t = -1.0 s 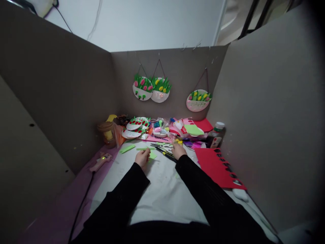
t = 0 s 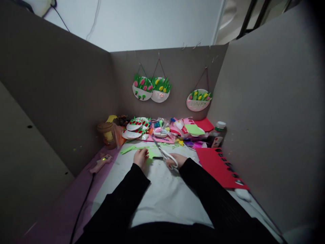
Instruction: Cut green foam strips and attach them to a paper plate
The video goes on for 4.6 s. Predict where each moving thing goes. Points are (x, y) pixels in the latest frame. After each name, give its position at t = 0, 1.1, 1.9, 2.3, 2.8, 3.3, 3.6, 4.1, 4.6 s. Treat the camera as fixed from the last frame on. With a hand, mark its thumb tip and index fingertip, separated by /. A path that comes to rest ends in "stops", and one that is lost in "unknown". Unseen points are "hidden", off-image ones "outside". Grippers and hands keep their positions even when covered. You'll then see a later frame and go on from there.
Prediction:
white-handled scissors: (166, 155) (161, 159) stops
right hand: (166, 163)/(167, 162) (161, 170)/(164, 167) (163, 170)/(164, 167) (163, 170)/(164, 167) (163, 170)/(163, 167) (161, 168)/(164, 167) (162, 169)/(164, 167) (163, 169)/(163, 166) (164, 169)/(165, 166)

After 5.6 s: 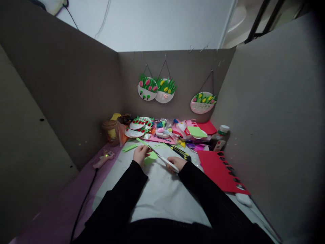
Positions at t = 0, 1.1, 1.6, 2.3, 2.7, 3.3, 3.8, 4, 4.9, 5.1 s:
narrow light green strip: (144, 143) (145, 144) (147, 145) (149, 148) (150, 149) (150, 149) (150, 151) (150, 151) (152, 153) (152, 154)

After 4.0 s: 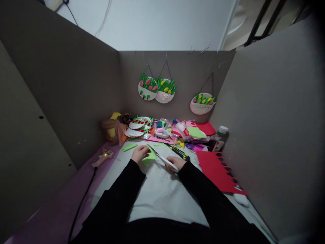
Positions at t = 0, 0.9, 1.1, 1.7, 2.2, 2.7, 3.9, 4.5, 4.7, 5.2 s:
white-handled scissors: (162, 158) (165, 159) (166, 161) (170, 152) stops
narrow light green strip: (150, 150) (151, 153) (151, 154) (151, 152) (151, 154) (156, 155) (159, 157) (157, 158) (156, 156) (154, 155)
left hand: (150, 147)/(149, 150) (149, 151)/(149, 152) (149, 151)/(149, 152) (149, 149)/(147, 149) (148, 148)/(147, 150) (155, 150)/(153, 152) (161, 156)/(159, 156) (158, 154)/(156, 156) (154, 151)/(153, 153) (151, 148)/(149, 151)
right hand: (168, 169)/(166, 166) (170, 169)/(168, 166) (170, 169)/(169, 166) (168, 157)/(171, 156) (172, 158)/(173, 154) (163, 156)/(161, 157) (158, 161)/(157, 163) (160, 159)/(160, 162) stops

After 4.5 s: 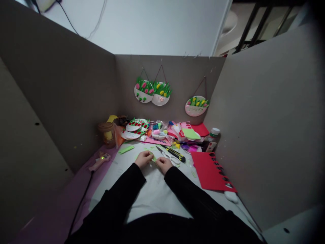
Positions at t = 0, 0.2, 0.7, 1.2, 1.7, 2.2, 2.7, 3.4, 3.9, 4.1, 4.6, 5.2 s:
narrow light green strip: (154, 160) (152, 158) (151, 157) (151, 156) (152, 156) (155, 158) (156, 157) (129, 148) stops
left hand: (155, 156)/(153, 158) (151, 153)/(150, 155) (148, 151)/(146, 153) (147, 150)/(145, 153) (147, 151)/(146, 153) (151, 158)/(152, 159) (153, 158)/(153, 160) (126, 149)/(126, 151) (149, 166)/(148, 160) (147, 166)/(148, 161) (145, 163)/(146, 164) (145, 164)/(146, 166)
right hand: (156, 161)/(157, 164) (156, 162)/(157, 164) (157, 161)/(157, 162) (156, 161)/(157, 163) (158, 159)/(159, 161) (160, 158)/(161, 160) (159, 156)/(161, 158) (161, 155)/(163, 158) (151, 171)/(151, 164) (152, 168)/(154, 161) (153, 166)/(155, 167) (156, 164)/(153, 162)

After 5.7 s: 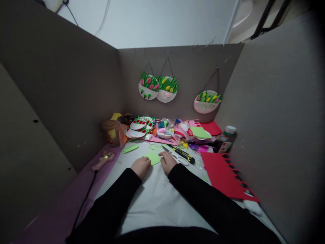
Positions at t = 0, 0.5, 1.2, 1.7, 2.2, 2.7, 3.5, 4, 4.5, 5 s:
left hand: (150, 165)/(150, 168) (147, 165)/(147, 166) (146, 163)/(144, 165) (148, 163)/(147, 160) (147, 162)/(146, 165) (146, 162)/(145, 164) (142, 163)/(141, 164) (143, 165)/(144, 168) (149, 165)/(152, 165) (150, 162)/(151, 163)
right hand: (162, 161)/(158, 156) (157, 165)/(157, 166) (158, 163)/(158, 165) (160, 161)/(160, 162) (157, 161)/(158, 162) (157, 160)/(158, 160) (155, 166)/(154, 167) (163, 164)/(162, 166) (156, 163)/(156, 164) (155, 163)/(154, 163)

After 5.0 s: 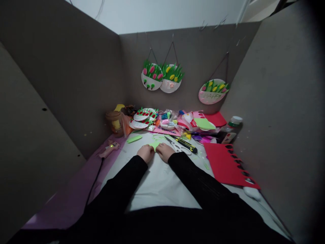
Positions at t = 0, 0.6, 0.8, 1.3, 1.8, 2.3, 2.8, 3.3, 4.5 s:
black and yellow utility knife: (186, 145) (186, 145) (186, 145) (186, 145) (186, 145) (186, 145) (182, 139) (184, 140) (168, 149)
left hand: (153, 150)/(154, 152) (148, 151)/(148, 152) (147, 151)/(146, 152) (151, 151)/(153, 152) (144, 152)/(146, 155) (153, 150)/(154, 151) (148, 148)/(151, 149) (148, 149)/(153, 150) (151, 150)/(154, 150)
right hand: (158, 151)/(156, 151) (161, 148)/(159, 149) (162, 148)/(159, 149) (158, 152)/(156, 152) (166, 153)/(164, 154) (177, 143)/(174, 141) (182, 144)/(184, 140) (177, 143)/(176, 142) (172, 151)/(167, 147)

